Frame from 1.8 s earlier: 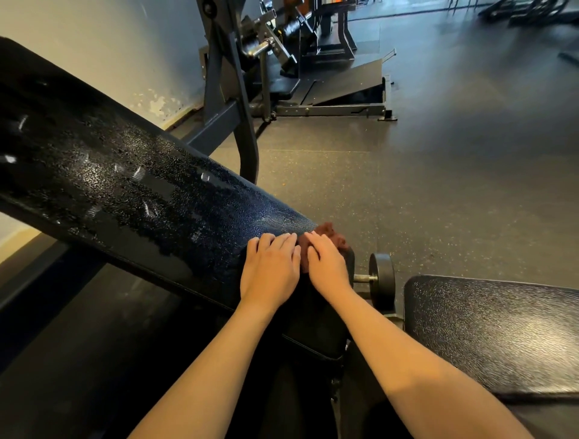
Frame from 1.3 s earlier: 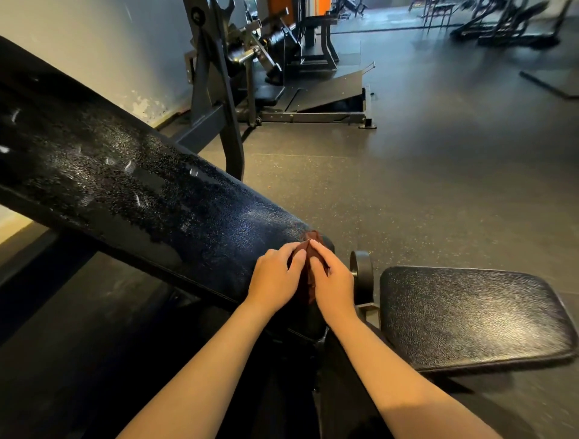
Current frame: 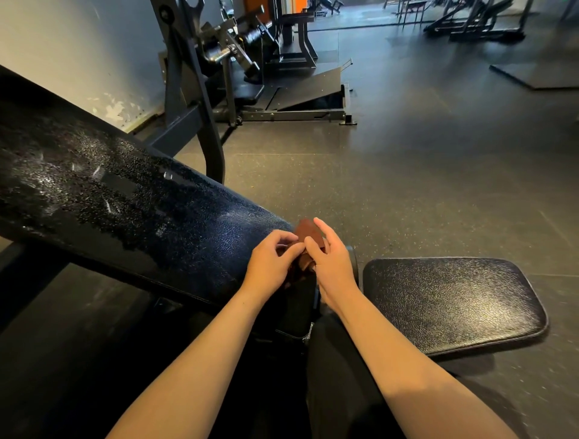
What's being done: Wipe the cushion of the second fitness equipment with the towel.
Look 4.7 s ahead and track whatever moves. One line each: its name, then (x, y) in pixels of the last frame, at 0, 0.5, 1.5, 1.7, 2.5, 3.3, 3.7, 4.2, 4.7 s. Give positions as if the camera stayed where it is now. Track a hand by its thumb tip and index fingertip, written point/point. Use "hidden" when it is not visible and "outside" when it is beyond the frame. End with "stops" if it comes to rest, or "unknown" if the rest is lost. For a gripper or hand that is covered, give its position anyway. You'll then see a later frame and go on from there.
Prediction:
brown towel: (308, 240) (300, 261) (304, 263) (322, 270) (349, 267) (325, 262) (297, 260) (277, 244) (275, 230)
left hand: (301, 245)/(298, 241) (275, 229)/(277, 239) (284, 221)/(286, 226) (304, 226)/(302, 217) (338, 252)/(341, 257) (311, 234)/(308, 232) (280, 230)/(286, 219) (244, 238)/(245, 228) (231, 229)/(227, 216)
right hand: (307, 238)/(314, 218) (315, 252)/(317, 233) (325, 236)/(319, 240) (337, 235)/(329, 235) (362, 246)/(351, 228) (345, 239)/(342, 245) (296, 240)/(293, 226) (266, 236)/(257, 231) (265, 221)/(264, 215)

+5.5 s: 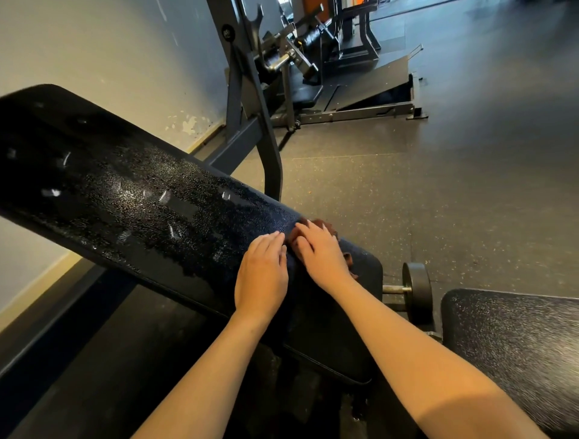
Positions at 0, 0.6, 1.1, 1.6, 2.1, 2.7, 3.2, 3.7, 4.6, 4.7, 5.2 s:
brown towel: (317, 241) (357, 254) (348, 248) (358, 263) (347, 284) (286, 292) (256, 296) (252, 305) (247, 302) (236, 294) (306, 316)
left hand: (282, 250)/(278, 235) (313, 252)/(310, 235) (313, 248)/(310, 234) (308, 269)/(306, 256) (307, 296)/(304, 279) (250, 332)/(242, 305) (226, 340)/(216, 307) (218, 351)/(213, 320) (202, 339)/(198, 310) (199, 333)/(191, 302) (269, 339)/(266, 313)
right hand: (301, 236)/(297, 224) (359, 249)/(358, 242) (342, 237)/(340, 231) (344, 258)/(342, 247) (326, 282)/(318, 270) (266, 300)/(258, 281) (236, 313)/(221, 297) (229, 325)/(220, 305) (223, 317)/(213, 294) (209, 312)/(197, 291) (281, 319)/(272, 302)

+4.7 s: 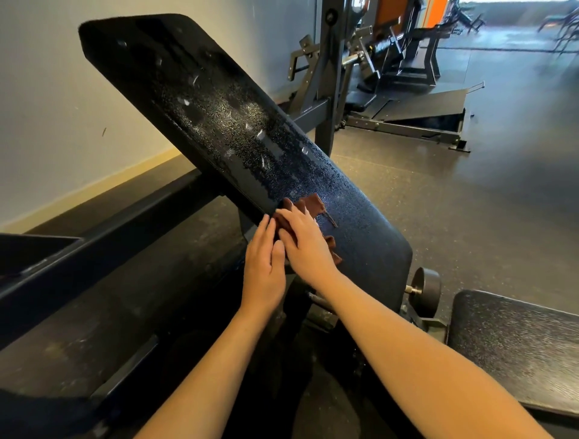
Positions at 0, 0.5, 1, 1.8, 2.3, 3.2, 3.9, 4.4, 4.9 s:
brown towel: (307, 224) (354, 259) (357, 254) (343, 236) (314, 224) (263, 197) (247, 175) (257, 186) (254, 190)
left hand: (276, 241)/(271, 218) (325, 264)/(322, 248) (333, 261)/(331, 246) (284, 236)/(283, 218) (268, 231)/(272, 216) (270, 210)/(259, 186) (234, 174)/(227, 155) (251, 186)/(245, 169) (249, 185)/(240, 166)
right hand: (282, 230)/(276, 212) (335, 255)/(327, 243) (339, 252)/(332, 238) (326, 225)/(325, 213) (298, 220)/(293, 207) (275, 190)/(267, 183) (266, 195)/(268, 178) (269, 195)/(267, 181) (274, 200)/(273, 182)

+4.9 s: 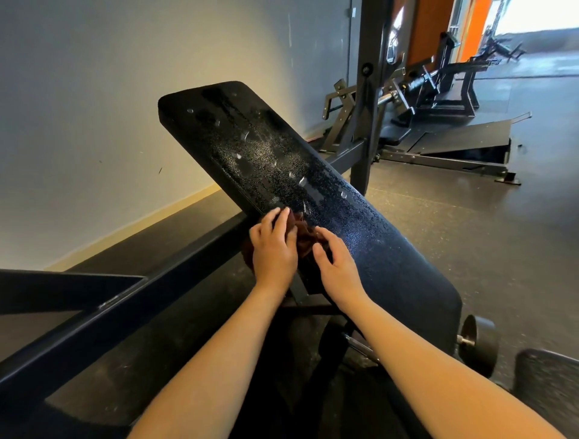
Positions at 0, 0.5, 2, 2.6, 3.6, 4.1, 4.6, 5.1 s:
brown towel: (297, 235) (303, 216) (355, 252) (351, 260) (375, 249) (361, 228) (340, 222) (348, 221)
left hand: (292, 231)/(284, 212) (310, 236)/(305, 204) (323, 248)/(324, 233) (331, 260)/(332, 244) (351, 242)/(349, 230) (351, 238)/(346, 226) (326, 237)/(321, 225) (325, 225)/(323, 214)
right hand: (316, 246)/(315, 228) (311, 216)/(306, 199) (349, 241)/(352, 223) (345, 260)/(346, 238) (369, 246)/(369, 226) (357, 239)/(353, 220) (334, 235)/(329, 217) (344, 233)/(339, 211)

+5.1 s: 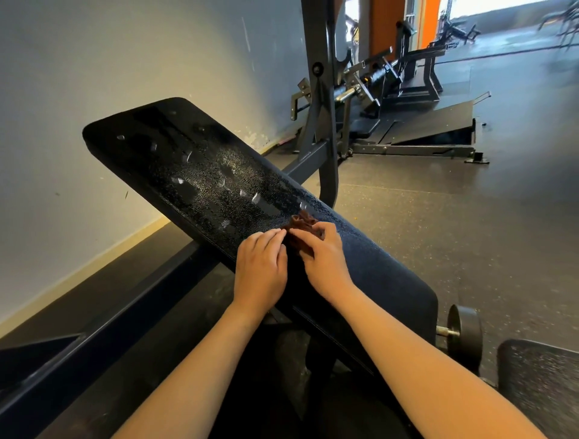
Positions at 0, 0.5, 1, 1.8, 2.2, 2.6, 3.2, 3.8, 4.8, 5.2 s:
brown towel: (306, 235) (310, 217) (314, 228) (323, 224) (345, 243) (342, 235) (318, 212) (323, 220) (321, 227) (340, 230)
left hand: (280, 245)/(279, 232) (276, 234)/(273, 221) (276, 238)/(273, 225) (299, 233)/(295, 223) (304, 231)/(299, 218) (299, 230)/(294, 220) (281, 222)/(275, 211) (282, 221)/(276, 211) (292, 228)/(288, 217) (294, 227)/(289, 215)
right hand: (304, 249)/(295, 227) (298, 227)/(293, 213) (308, 224)/(305, 211) (309, 226)/(305, 212) (346, 221)/(343, 215) (328, 226)/(336, 204) (308, 213)/(309, 192) (316, 210)/(320, 196) (317, 222)/(318, 206) (338, 218)/(341, 207)

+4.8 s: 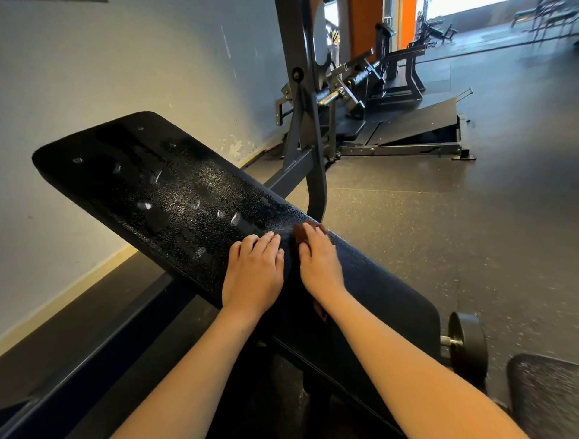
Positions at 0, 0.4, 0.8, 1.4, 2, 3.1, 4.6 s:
brown towel: (309, 246) (330, 247) (275, 243) (262, 254) (242, 254) (204, 281) (198, 261)
left hand: (277, 251)/(272, 237) (279, 250)/(273, 235) (254, 254)/(252, 241) (216, 287)/(207, 264) (209, 283)/(204, 259) (188, 290)/(184, 266) (182, 256)/(182, 236)
right hand: (305, 242)/(304, 223) (326, 235)/(330, 222) (266, 248)/(259, 226) (257, 253)/(258, 226) (233, 252)/(232, 230) (197, 276)/(193, 251) (214, 265)/(212, 251)

